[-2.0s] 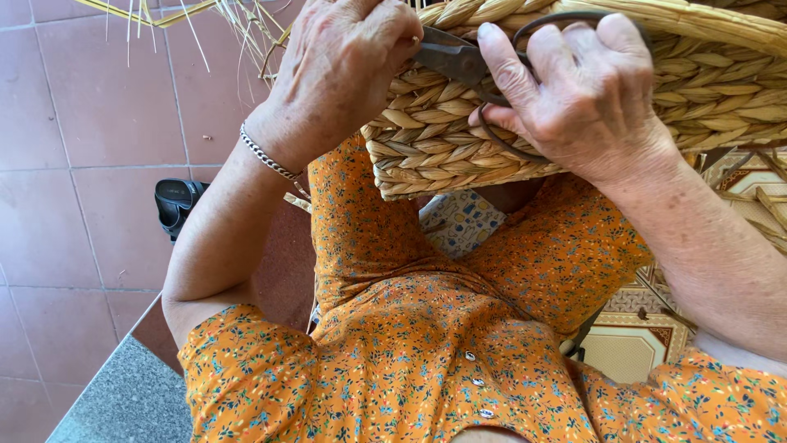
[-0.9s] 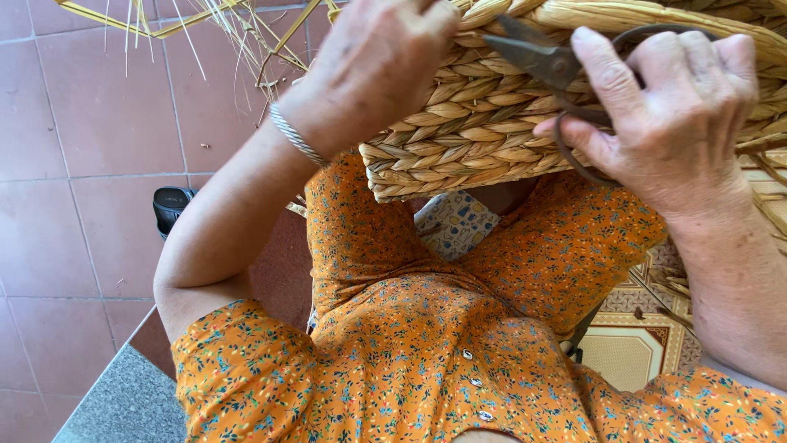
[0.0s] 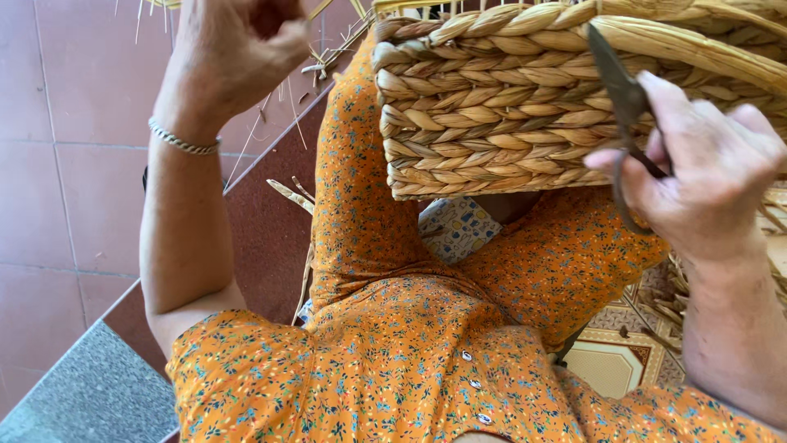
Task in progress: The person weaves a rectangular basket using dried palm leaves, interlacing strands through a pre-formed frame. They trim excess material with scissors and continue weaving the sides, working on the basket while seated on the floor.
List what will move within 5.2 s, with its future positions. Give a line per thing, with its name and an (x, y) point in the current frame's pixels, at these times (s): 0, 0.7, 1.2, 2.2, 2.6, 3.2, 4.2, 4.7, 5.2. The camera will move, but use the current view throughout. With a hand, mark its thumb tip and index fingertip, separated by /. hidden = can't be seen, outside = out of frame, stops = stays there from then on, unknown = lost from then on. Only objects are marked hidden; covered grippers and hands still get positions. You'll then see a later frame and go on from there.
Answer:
rectangular woven basket: (578, 98) (575, 93) (560, 109) (537, 134) (512, 152) (530, 168) (534, 158) (537, 146) (537, 132)
rusty metal scissors: (631, 111) (587, 142) (622, 172) (763, 231) (708, 296) (633, 326) (616, 349) hidden hidden
long dried leaf strand: (701, 49) (701, 49) (701, 49) (701, 49) (701, 49) (701, 49) (588, 233) (586, 229) (543, 75)
left hand: (289, 23)/(287, 32) (413, 47)/(408, 39) unknown
right hand: (590, 157)/(648, 82) (555, 183)/(610, 126) (584, 206)/(643, 154) outside (662, 294)/(699, 280) (621, 327)/(647, 322) (628, 332)/(657, 317) (641, 228)/(675, 220) (511, 135)/(538, 87)

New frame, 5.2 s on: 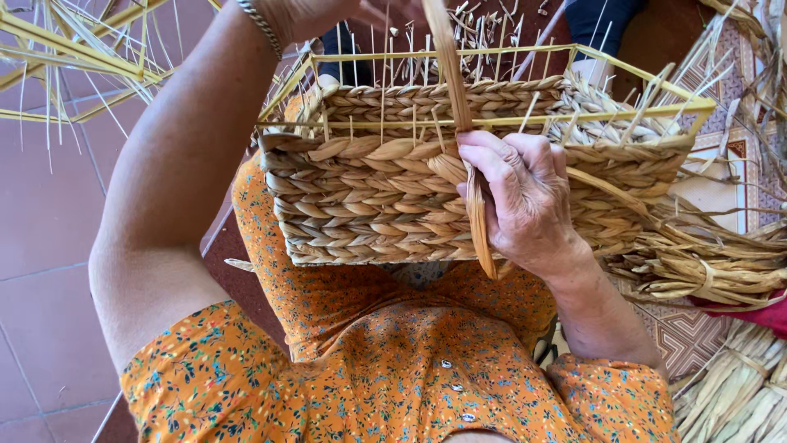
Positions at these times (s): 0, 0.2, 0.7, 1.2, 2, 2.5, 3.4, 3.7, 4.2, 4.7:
rectangular woven basket: (473, 166) (476, 160) (481, 157) (491, 155) (492, 155) (482, 146) stops
long dried leaf strand: (465, 129) (461, 122) (475, 161) (485, 178) (470, 156) (434, 102) (465, 135) (454, 131) (452, 131) (443, 100)
left hand: (412, 22)/(431, 13) (402, 118)/(444, 118) (441, 105)/(440, 110) (460, 114)/(479, 114) (445, 116)/(457, 105) (402, 78)/(412, 70) (422, 117)/(415, 115) (406, 108)/(416, 111) (376, 97)/(384, 102) (407, 59)/(391, 58)
right hand: (456, 184)/(466, 148) (461, 172)/(465, 136) (483, 156)/(481, 149) (484, 179)/(481, 171) (484, 156)/(494, 140) (466, 177)/(508, 137) (453, 172)/(456, 149) (449, 163)/(454, 135) (451, 160)/(468, 127) (455, 160)/(457, 143)

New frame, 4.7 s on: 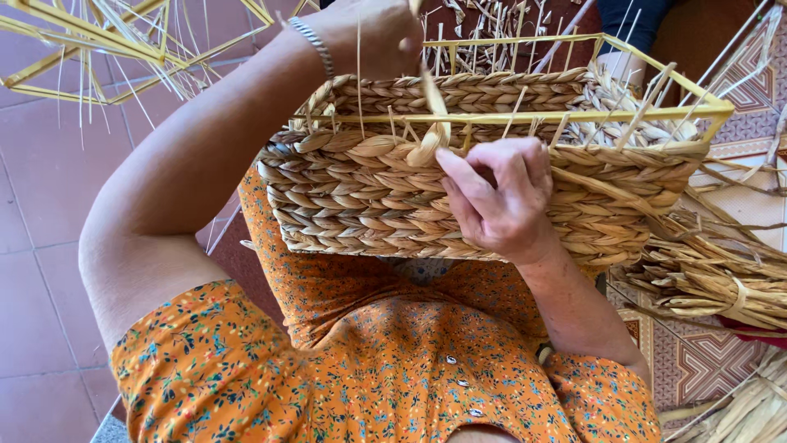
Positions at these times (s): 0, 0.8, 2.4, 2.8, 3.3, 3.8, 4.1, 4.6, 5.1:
rectangular woven basket: (480, 158) (481, 162) (446, 175) (450, 159) (449, 165) (449, 168) (444, 165) (447, 172) (445, 166)
long dried leaf strand: (435, 108) (498, 100) (471, 116) (482, 133) (524, 190) (620, 211) (630, 161) (529, 153) (520, 179)
left hand: (409, 63)/(394, 62) (491, 122)/(474, 134) (280, 30)/(288, 18) (412, 146)/(436, 95) (433, 148)/(445, 125) (437, 135)/(429, 135) (438, 138)/(422, 130) (448, 160)/(475, 116) (456, 148)/(468, 142)
right hand: (444, 171)/(441, 155) (455, 183)/(453, 188) (514, 93)/(505, 87) (487, 163)/(499, 144) (557, 248)/(599, 236) (656, 264)/(686, 252) (644, 236)/(681, 222) (523, 184)/(538, 175) (526, 130)/(531, 125)

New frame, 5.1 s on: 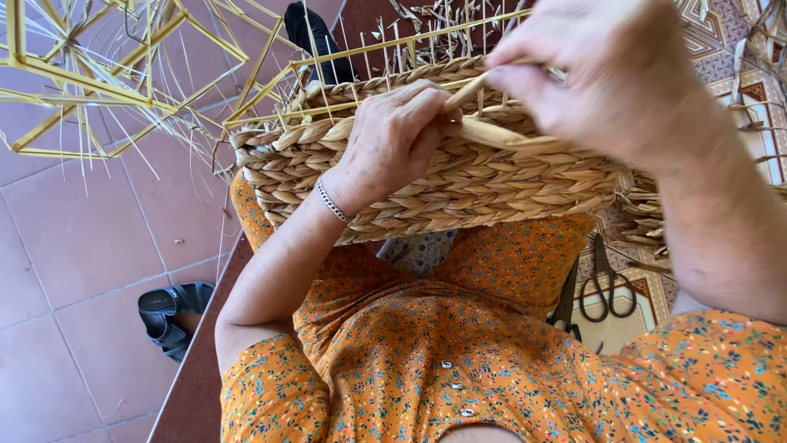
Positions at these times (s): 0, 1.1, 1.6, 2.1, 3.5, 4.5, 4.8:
rectangular woven basket: (430, 138) (437, 174) (437, 168) (464, 160) (447, 139) stops
long dried leaf strand: (504, 135) (460, 186) (453, 189) (486, 179) (535, 128) (540, 130) (519, 135)
dried leaf strand: hidden hidden hidden hidden (545, 102) (542, 98) (528, 98)
left hand: (438, 119)/(448, 110) (401, 126)/(393, 113) (384, 134)/(382, 129) (421, 130)/(419, 123) (467, 132)/(495, 77) (486, 118)/(494, 67) (470, 134)/(476, 123)

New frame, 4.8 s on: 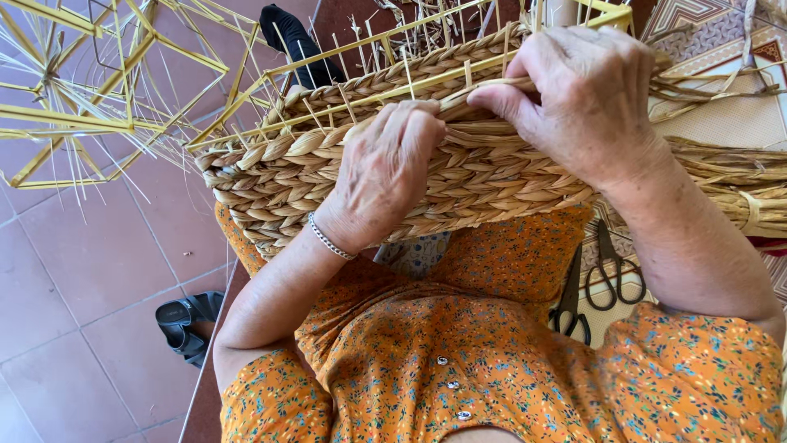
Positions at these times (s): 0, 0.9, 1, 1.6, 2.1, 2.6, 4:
rectangular woven basket: (406, 138) (406, 142) (406, 142) (407, 138) (402, 137) (410, 141) (419, 151)
long dried leaf strand: (480, 130) (501, 136) (483, 116) (499, 83) (530, 95) (514, 105) (556, 107)
dried leaf strand: (486, 91) (496, 108) hidden hidden hidden hidden hidden
left hand: (432, 133)/(434, 123) (438, 129)/(469, 74) (449, 148)/(475, 69) (460, 125)/(466, 111) (447, 82)/(461, 48) (483, 143)/(499, 91) (500, 80)/(518, 57)
right hand: (470, 103)/(525, 89) (511, 153)/(533, 126) (498, 127)/(522, 111) (486, 94)/(544, 72) (549, 123)/(581, 99) (545, 102)/(575, 92) (573, 122)/(592, 108)

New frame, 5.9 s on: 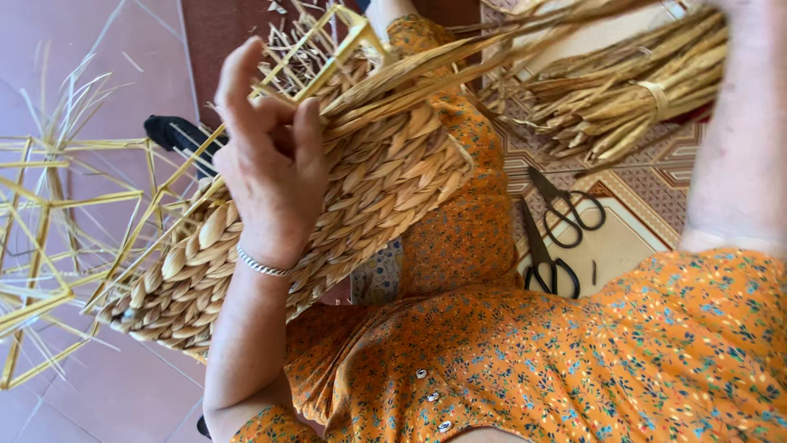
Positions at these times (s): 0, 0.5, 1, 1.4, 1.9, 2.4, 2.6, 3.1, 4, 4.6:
rectangular woven basket: (295, 203) (310, 181) (289, 176) (280, 185) (280, 186) (290, 178) (283, 173) (283, 182) (293, 190) (293, 186)
long dried leaf strand: (412, 92) (398, 106) (399, 90) (355, 104) (380, 94) (403, 86) (417, 74) (388, 14) (416, 6) outside
brownish dried leaf strand: hidden outside outside (345, 96) (370, 87) (428, 25) (417, 36) (418, 45) (421, 57) (448, 9)
left hand: (309, 97)/(244, 56) (313, 130)/(251, 75) (324, 123)/(320, 107) (346, 137)/(337, 114) (345, 116)/(339, 100) (333, 72)/(327, 19) (338, 71)/(342, 27) (358, 66)/(338, 22) (340, 55)/outside (394, 71)/(380, 50)

